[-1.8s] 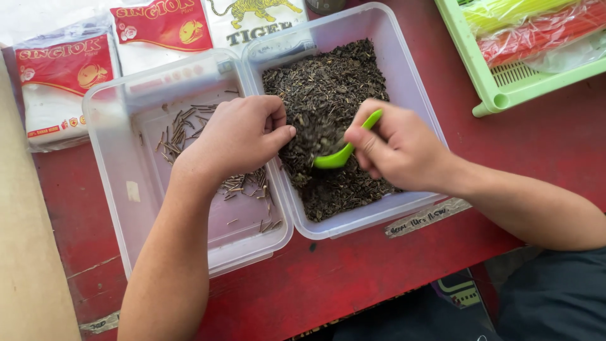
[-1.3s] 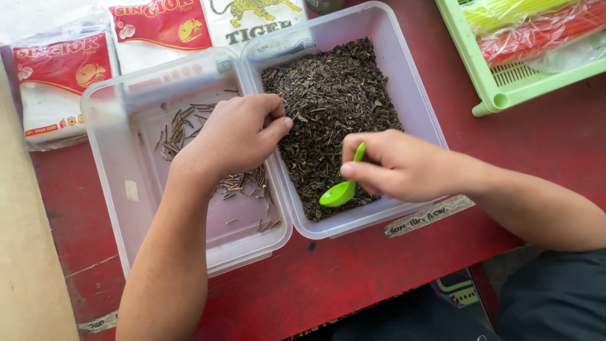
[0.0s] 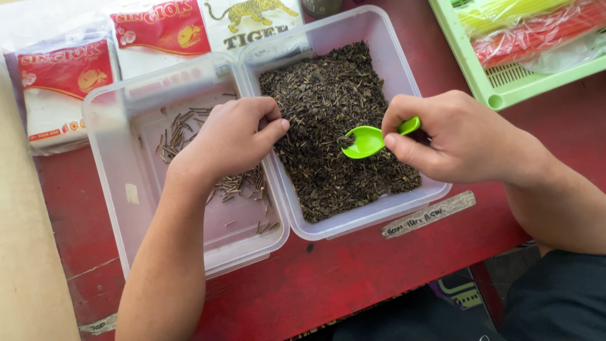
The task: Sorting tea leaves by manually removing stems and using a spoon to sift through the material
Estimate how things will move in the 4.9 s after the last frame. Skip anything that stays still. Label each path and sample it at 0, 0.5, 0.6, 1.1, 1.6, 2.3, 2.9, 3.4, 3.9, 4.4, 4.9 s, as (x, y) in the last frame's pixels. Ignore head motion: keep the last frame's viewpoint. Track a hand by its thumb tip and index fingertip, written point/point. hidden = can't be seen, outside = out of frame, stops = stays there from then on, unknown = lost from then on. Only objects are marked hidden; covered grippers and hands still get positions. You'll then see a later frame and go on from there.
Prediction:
green plastic spoon: (374, 139) (395, 112) (393, 119) (373, 146) (380, 118) (368, 111) (337, 137) (338, 136) (350, 95) (343, 100) (352, 85)
left hand: (285, 125)/(269, 136) (285, 128)/(270, 137) (286, 128)/(270, 138) (287, 129)/(269, 137) (286, 129)/(269, 137) (285, 130)/(269, 136) (301, 121)/(278, 136) (293, 132)/(277, 140) (287, 118)/(268, 137) (284, 122)/(277, 135) (236, 125)/(207, 151)
right hand: (389, 142)/(391, 137) (408, 114)/(413, 111) (408, 119)/(412, 115) (385, 147)/(387, 142) (396, 118)/(399, 119) (385, 111)/(385, 111) (357, 143)/(355, 141) (357, 143)/(357, 140) (371, 124)/(359, 118) (367, 134)/(351, 116) (377, 121)/(360, 100)

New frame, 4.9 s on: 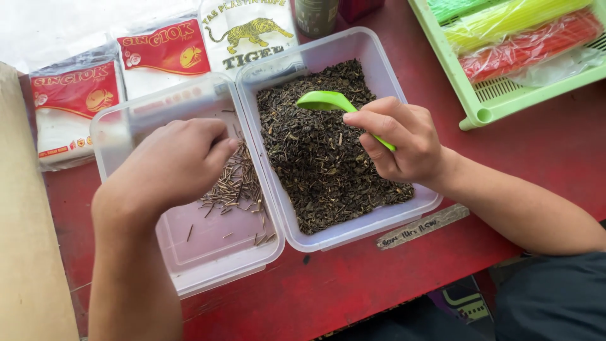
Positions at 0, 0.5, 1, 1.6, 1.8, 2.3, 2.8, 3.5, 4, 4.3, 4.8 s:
green plastic spoon: (342, 103) (343, 106) (343, 127) (338, 135) (344, 100) (329, 97) (339, 107) (347, 101) (347, 156) (357, 118) (350, 111)
left hand: (233, 141)/(206, 167) (234, 145)/(216, 158) (275, 122)/(267, 131) (275, 115)/(268, 126) stops
right hand: (366, 137)/(350, 117) (360, 132)/(352, 119) (359, 141)/(344, 134) (353, 152)/(338, 145) (361, 122)/(346, 111) (347, 120)/(331, 106) (356, 129)/(342, 119) (363, 117)/(350, 107) (358, 178)/(348, 173) (368, 131)/(360, 126) (366, 115)/(356, 116)

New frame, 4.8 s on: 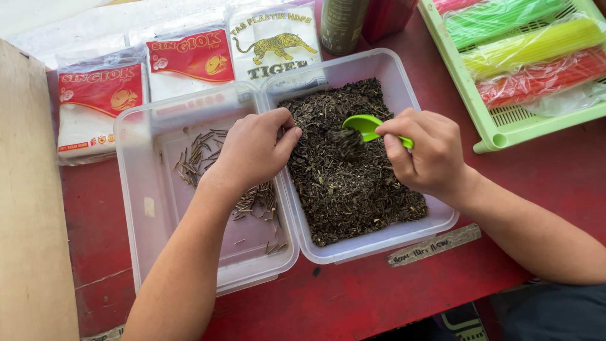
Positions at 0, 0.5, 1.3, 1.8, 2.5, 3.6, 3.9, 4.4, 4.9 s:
green plastic spoon: (372, 127) (379, 124) (380, 129) (384, 103) (369, 126) (387, 128) (397, 125) (393, 133) (385, 133)
right hand: (388, 132)/(378, 132) (378, 135)/(380, 135) (383, 128)/(388, 131) (396, 114)/(391, 109) (376, 130)/(368, 130) (400, 129)/(396, 129) (406, 119)/(408, 121) (401, 122)/(402, 122) (399, 124)/(392, 125)

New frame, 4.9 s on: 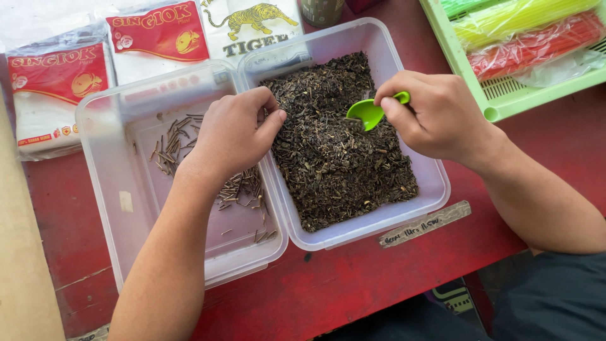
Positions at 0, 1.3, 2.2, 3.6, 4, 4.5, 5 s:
green plastic spoon: (373, 111) (363, 113) (356, 148) (348, 136) (366, 126) (375, 140) (373, 136)
right hand: (388, 100)/(380, 101) (383, 104)/(368, 108) (384, 164)/(368, 154) (373, 152)/(351, 139) (396, 148)/(378, 127) (407, 148)/(390, 139) (394, 139)/(384, 135)

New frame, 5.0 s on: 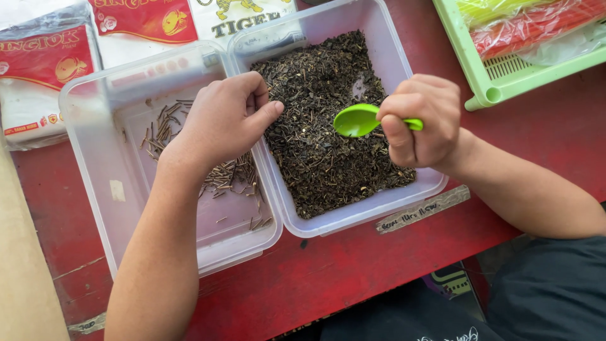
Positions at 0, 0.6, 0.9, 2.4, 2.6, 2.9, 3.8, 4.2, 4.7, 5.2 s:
green plastic spoon: (367, 119) (396, 123) (392, 120) (376, 98) (372, 99) (370, 88) (346, 106) (343, 109) (348, 104) (351, 84)
left hand: (279, 108)/(261, 112) (276, 106)/(258, 111) (276, 106)/(257, 112) (276, 106)/(260, 111) (276, 106)/(260, 111) (278, 105)/(265, 116) (321, 133)/(295, 132) (315, 130)/(296, 132) (306, 121)/(298, 130) (302, 99)/(283, 115)
right hand: (388, 123)/(379, 119) (393, 78)/(404, 84) (392, 73)/(398, 81) (387, 59)/(387, 69) (384, 62)/(383, 74) (396, 47)/(391, 63) (364, 71)/(361, 84) (361, 80)/(357, 89) (373, 81)/(364, 87) (372, 91)/(364, 87)

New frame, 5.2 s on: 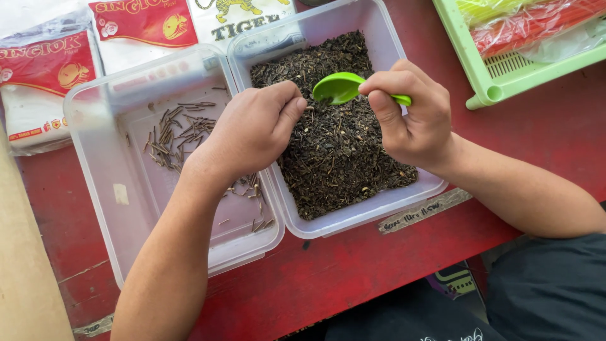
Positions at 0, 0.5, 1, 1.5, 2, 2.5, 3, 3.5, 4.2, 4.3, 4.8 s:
green plastic spoon: (352, 86) (352, 81) (354, 77) (347, 71) (337, 108) (339, 112) (344, 79) (324, 115) (329, 119) (332, 120) (358, 119)
left hand: (303, 101)/(284, 118) (276, 110)/(266, 114) (229, 139)/(211, 159) (251, 112)/(229, 132) (275, 88)/(257, 107) (276, 92)/(260, 109) (277, 96)/(263, 110) (278, 97)/(262, 111) (275, 97)/(262, 112) (277, 98)/(263, 113) (281, 103)/(264, 113)
right hand: (373, 93)/(365, 89) (379, 86)/(370, 86) (401, 98)/(374, 71) (381, 101)/(364, 90) (361, 130)/(340, 116) (362, 124)/(347, 116) (357, 97)/(347, 83) (343, 134)/(327, 120) (348, 128)/(333, 122) (352, 123)/(336, 120) (385, 115)/(371, 113)

